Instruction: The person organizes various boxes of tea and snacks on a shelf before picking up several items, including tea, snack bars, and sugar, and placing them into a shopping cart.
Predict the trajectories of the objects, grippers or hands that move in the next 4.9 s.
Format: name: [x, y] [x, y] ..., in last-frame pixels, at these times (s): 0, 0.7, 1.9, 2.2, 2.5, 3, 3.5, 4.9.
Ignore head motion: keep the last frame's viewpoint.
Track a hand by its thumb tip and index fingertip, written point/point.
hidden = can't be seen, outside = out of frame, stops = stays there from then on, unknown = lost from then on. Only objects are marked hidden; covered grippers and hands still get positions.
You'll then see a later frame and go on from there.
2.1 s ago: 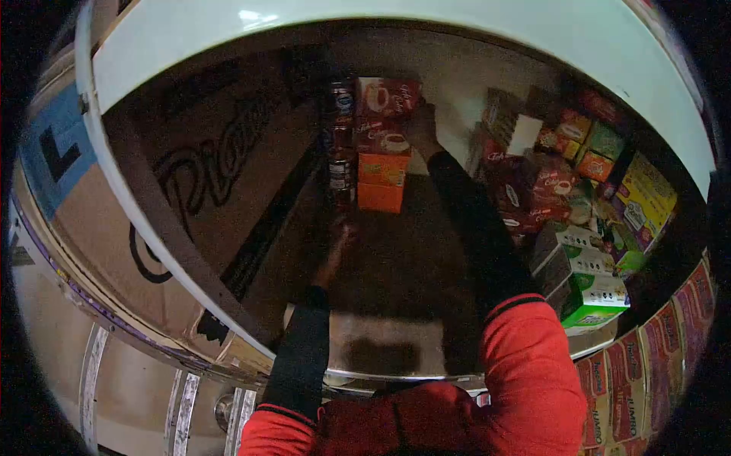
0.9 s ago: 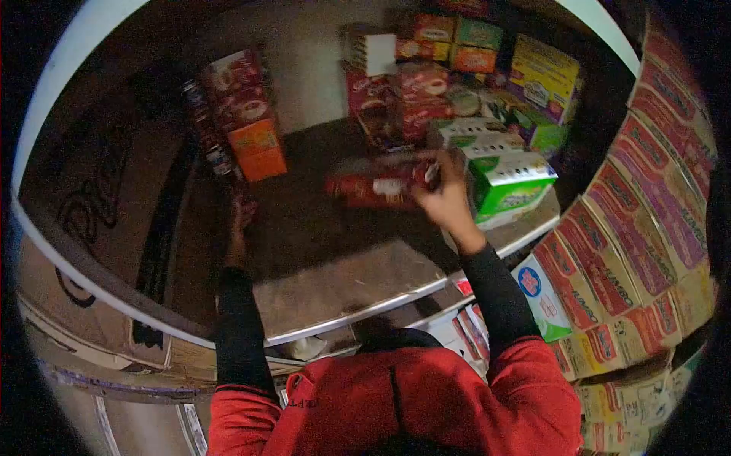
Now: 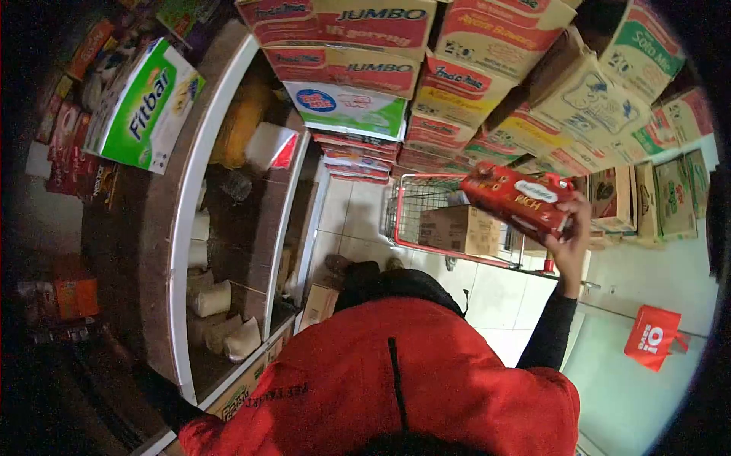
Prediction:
red Chocolatos Rich box: [520, 201] [427, 190] hidden hidden hidden hidden hidden hidden
red Teh Celup tea pack: [66, 135] [66, 135] [63, 136] [83, 141] [53, 289] [87, 313] stops
red Teh Celup tea pack: [82, 154] [82, 154] [82, 154] [82, 154] [82, 154] [82, 154] [77, 152] [72, 320]
left hand: [107, 330]/[102, 323] [122, 325]/[111, 323] [116, 300]/[98, 305] [116, 300]/[103, 300] [105, 312]/[105, 313] [93, 323]/[91, 320] [99, 315]/[95, 315] [98, 320]/[92, 329]
right hand: [544, 232]/[559, 207] [448, 188]/[447, 180] [59, 156]/[52, 138] [58, 145]/[55, 113] [65, 301]/[42, 263] [104, 300]/[97, 298] [80, 152]/[73, 140] [82, 314]/[65, 288]

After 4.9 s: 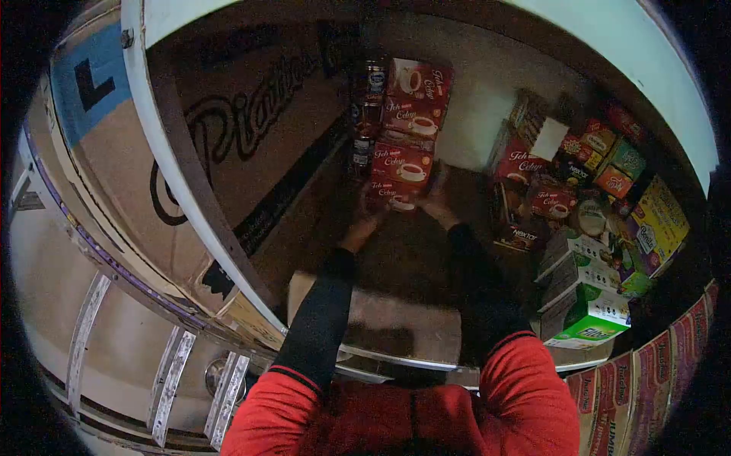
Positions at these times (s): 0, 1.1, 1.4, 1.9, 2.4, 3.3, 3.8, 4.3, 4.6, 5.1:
red Teh Celup tea pack: [552, 199] [551, 191] [472, 123] [427, 131] [603, 354] stops
green and white Fitbar box: [587, 316] [587, 316] [587, 316] [587, 316] [587, 316] outside outside outside outside outside
green and white Fitbar box: [579, 277] [579, 277] [579, 277] [579, 277] [579, 277] [615, 353] [593, 322] [598, 332] [620, 385] [587, 454]
left hand: [390, 204]/[372, 178] [392, 198]/[363, 170] [389, 199]/[368, 175] [402, 206]/[384, 175] [389, 196]/[364, 172] [589, 300]/[605, 275] [585, 281]/[598, 257] [584, 282]/[609, 266] [607, 348]/[639, 324] [561, 444]/[603, 408]
right hand: [405, 185]/[428, 158] [541, 183]/[552, 162] [468, 144]/[464, 99] [414, 137]/[425, 105] [612, 312]/[636, 276] unknown

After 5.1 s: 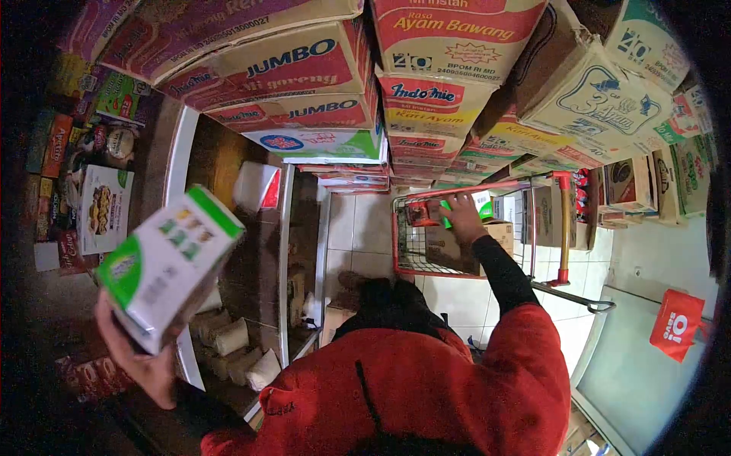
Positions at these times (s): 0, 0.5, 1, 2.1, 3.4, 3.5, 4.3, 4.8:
green and white Fitbar box: [171, 267] [358, 274] [456, 238] [434, 245] [427, 237] [425, 237] [486, 295] [493, 355]
brown cardboard box: [466, 245] [466, 245] [466, 245] [466, 245] [466, 245] [466, 245] [466, 245] [490, 247]
left hand: [166, 330]/[106, 289] [354, 293]/[362, 247] [312, 263]/[291, 227] [172, 289]/[151, 291] [172, 290]/[151, 290] [172, 290]/[151, 290] [416, 243]/[410, 208] [500, 278]/[517, 230]
right hand: [451, 223]/[436, 207] [406, 302]/[394, 238] [471, 243]/[492, 212] [426, 236]/[454, 224] [437, 246]/[435, 220] [434, 243]/[426, 218] [500, 320]/[518, 272] [496, 372]/[527, 352]

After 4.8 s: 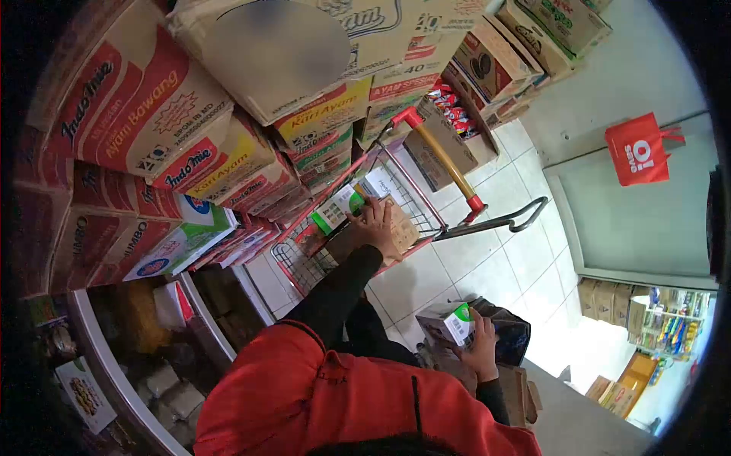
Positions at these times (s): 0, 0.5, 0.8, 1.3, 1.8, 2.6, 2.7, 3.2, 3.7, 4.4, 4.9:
green and white Fitbar box: [448, 326] [446, 291] [384, 245] [386, 236] [375, 235] [372, 235] [372, 235] [372, 235] [372, 235] [372, 235] hidden
green and white Fitbar box: [86, 394] [86, 394] [86, 394] [86, 394] [86, 394] [86, 394] [86, 394] [86, 394] [92, 407] [124, 369] [329, 225]
brown cardboard box: [372, 234] [333, 267] [213, 316] [186, 381] [190, 392] [185, 392] [192, 397] stops
red wire shopping cart: [368, 217] [368, 217] [368, 217] [368, 217] [368, 217] [368, 217] [368, 217] [384, 226] [365, 229] [250, 326] [317, 232]
left hand: [399, 256]/[384, 202] [338, 312]/[334, 223] [226, 393]/[157, 311] [213, 404]/[151, 381] [203, 406]/[167, 389] [210, 410]/[179, 409] [209, 412]/[170, 412] [182, 416]/[146, 405] unknown
right hand: [456, 345]/[473, 309] [468, 316]/[479, 274] [414, 254]/[401, 230] [386, 236]/[380, 228] [386, 258]/[380, 247] [454, 231]/[450, 213] [486, 223]/[489, 208] [496, 246]/[501, 242] [479, 242]/[489, 237] [237, 376]/[182, 284] [343, 241]/[328, 200]

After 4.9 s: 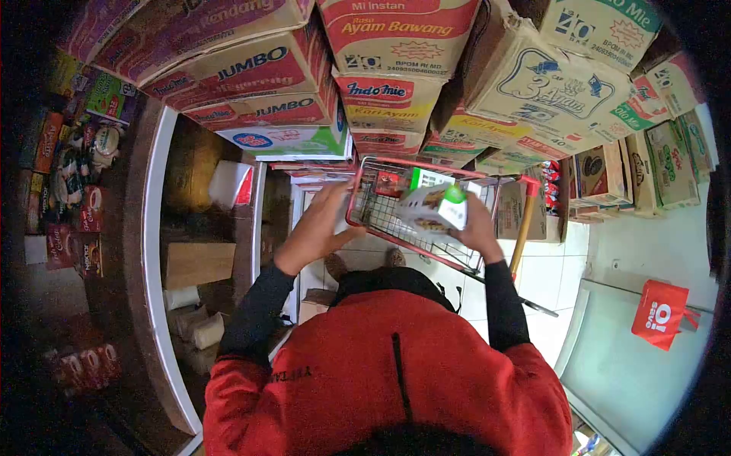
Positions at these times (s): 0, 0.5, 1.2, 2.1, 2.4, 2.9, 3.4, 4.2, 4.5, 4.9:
green and white Fitbar box: [434, 209] [432, 219] [433, 217] hidden hidden hidden hidden hidden [417, 251] hidden
brown Nextar box: [90, 255] [90, 255] [90, 255] [90, 255] [91, 244] [91, 249] [108, 275] [218, 223] [445, 183] [436, 215]
left hand: [360, 231]/[350, 181] [306, 291]/[288, 269] [283, 308]/[262, 291] [90, 277]/[79, 269] [103, 236]/[84, 235] [89, 264]/[87, 263] [99, 300]/[106, 295] [173, 303]/[172, 286] [150, 329]/[138, 325] [143, 345]/[139, 352]
right hand: [449, 227]/[461, 192] [438, 240]/[438, 223] [432, 234]/[429, 215] [345, 201]/[341, 188] [151, 229]/[141, 223] [128, 250]/[118, 241] [117, 249]/[114, 235] [267, 268]/[255, 193] [469, 232]/[468, 190] [457, 238]/[459, 209]

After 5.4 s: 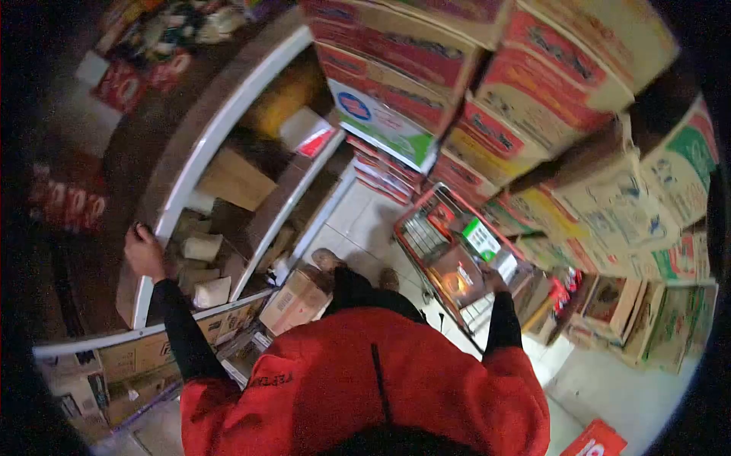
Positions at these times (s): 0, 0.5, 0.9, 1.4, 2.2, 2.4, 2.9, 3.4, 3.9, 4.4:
brown Nextar box: [460, 276] [448, 263] hidden hidden hidden hidden hidden hidden hidden hidden
green and white Rosina sugar bag: hidden hidden hidden [152, 37] [143, 124] [149, 123] [151, 130] [159, 141] [137, 145] [83, 212]
green and white Rosina sugar bag: [183, 11] [183, 11] [183, 11] [183, 11] [186, 21] [195, 20] [192, 24] [173, 103] [150, 119] [99, 196]
left hand: [139, 225]/[133, 225] [139, 228]/[130, 225] [142, 227]/[128, 222] [142, 227]/[127, 223] [127, 132]/[141, 140] [141, 120]/[146, 118] [145, 122]/[140, 121] [134, 133]/[143, 132] [129, 133]/[139, 129] [98, 212]/[92, 203]
right hand: [480, 275]/[478, 265] [455, 243]/[468, 234] [246, 72]/[245, 59] [175, 40]/[184, 42] [183, 6]/outside [183, 8]/outside [171, 16]/[178, 6] [162, 72]/[166, 75] [150, 106]/[154, 108] [102, 205]/[87, 150]

